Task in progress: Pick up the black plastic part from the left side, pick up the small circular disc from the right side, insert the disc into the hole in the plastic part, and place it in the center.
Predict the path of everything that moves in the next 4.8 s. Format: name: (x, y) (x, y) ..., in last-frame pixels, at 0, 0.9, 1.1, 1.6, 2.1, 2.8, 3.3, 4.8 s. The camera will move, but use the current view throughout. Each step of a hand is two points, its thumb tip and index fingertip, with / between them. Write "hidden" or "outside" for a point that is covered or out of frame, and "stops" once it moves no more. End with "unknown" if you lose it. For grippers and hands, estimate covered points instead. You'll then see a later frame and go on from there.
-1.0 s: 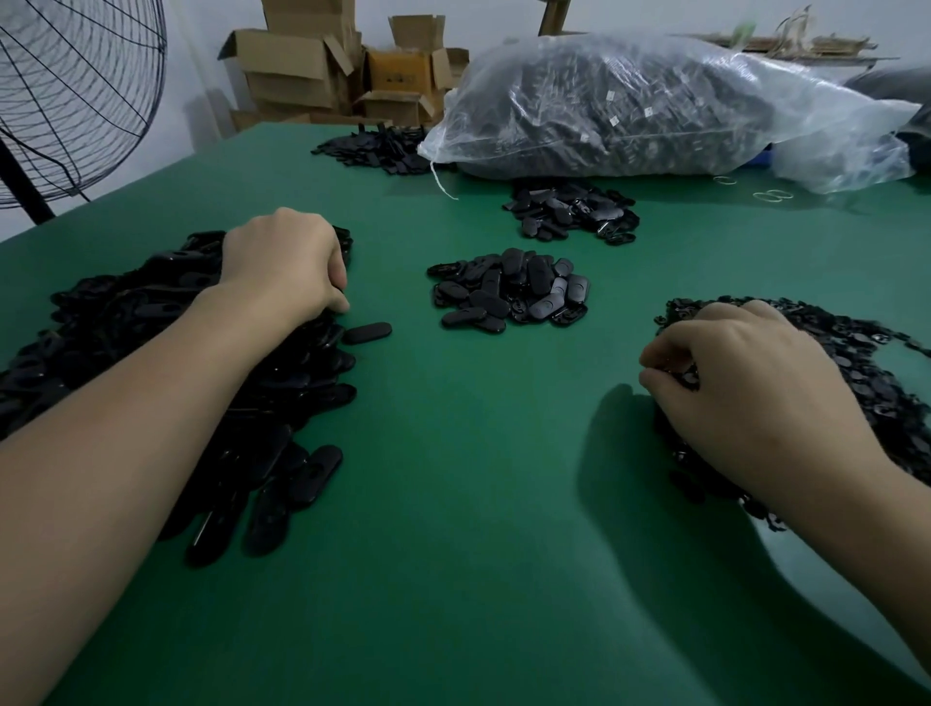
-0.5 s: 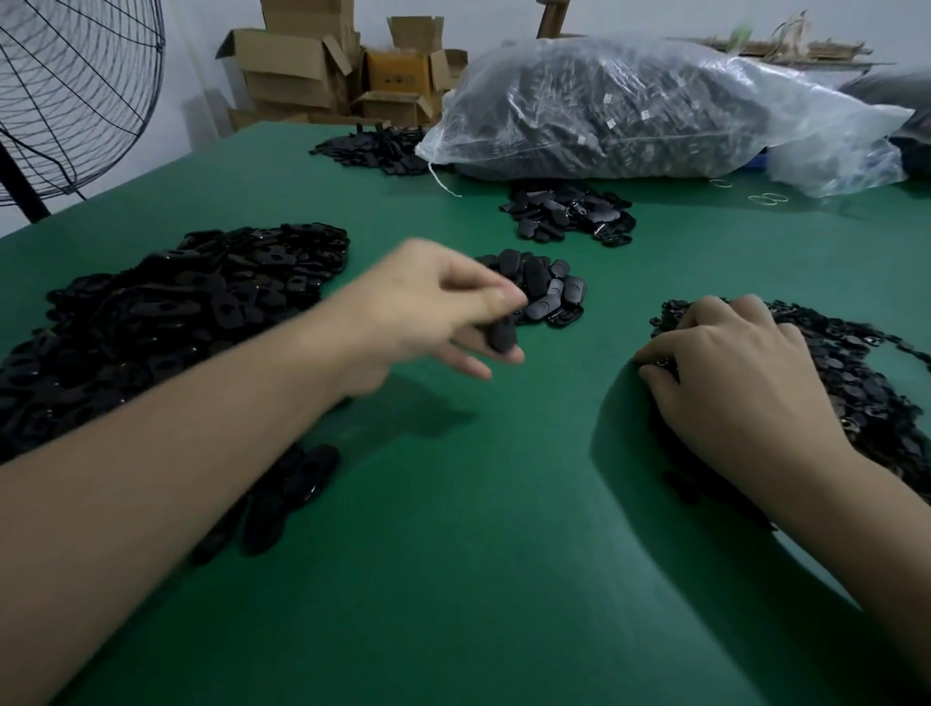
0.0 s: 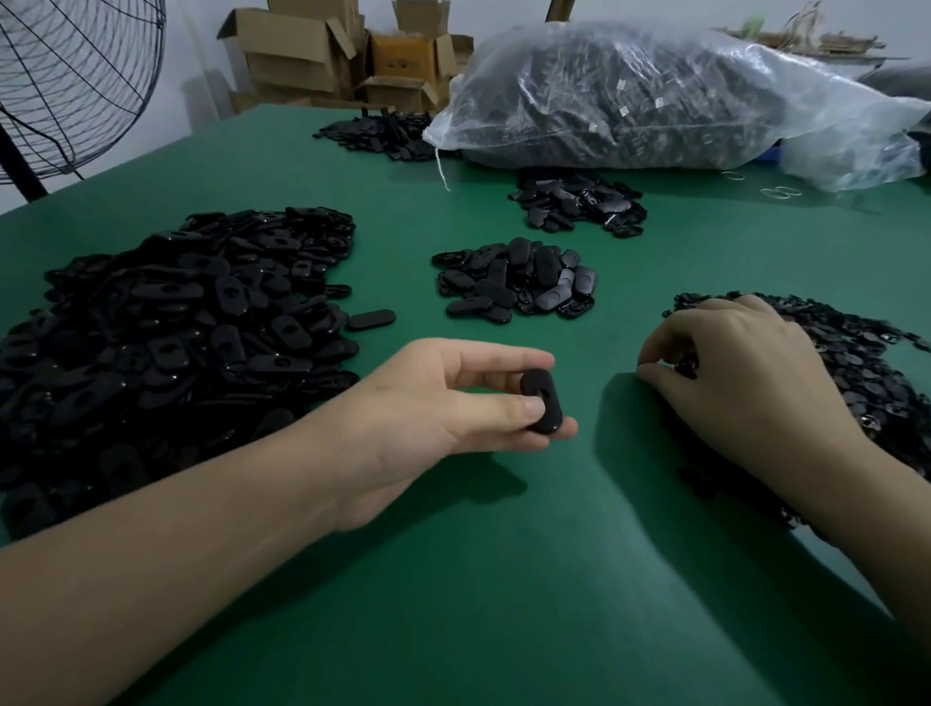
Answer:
black oval plastic part: (541, 400) (555, 378) (551, 379) (545, 370) (549, 370) (553, 364) (540, 360) hidden
left hand: (532, 411)/(551, 369) (536, 406)/(553, 348) (539, 390)/(554, 343) (522, 378)/(545, 343) (545, 401)/(557, 341) (548, 400)/(560, 356) (534, 373)/(547, 336) (531, 355)/(558, 354)
right hand: (645, 366)/(646, 365) (598, 379)/(572, 355) (597, 375)/(572, 357) (586, 376)/(572, 361) (561, 384)/(559, 378) (564, 385)/(555, 387) (556, 384)/(522, 363) (556, 411)/(574, 387)

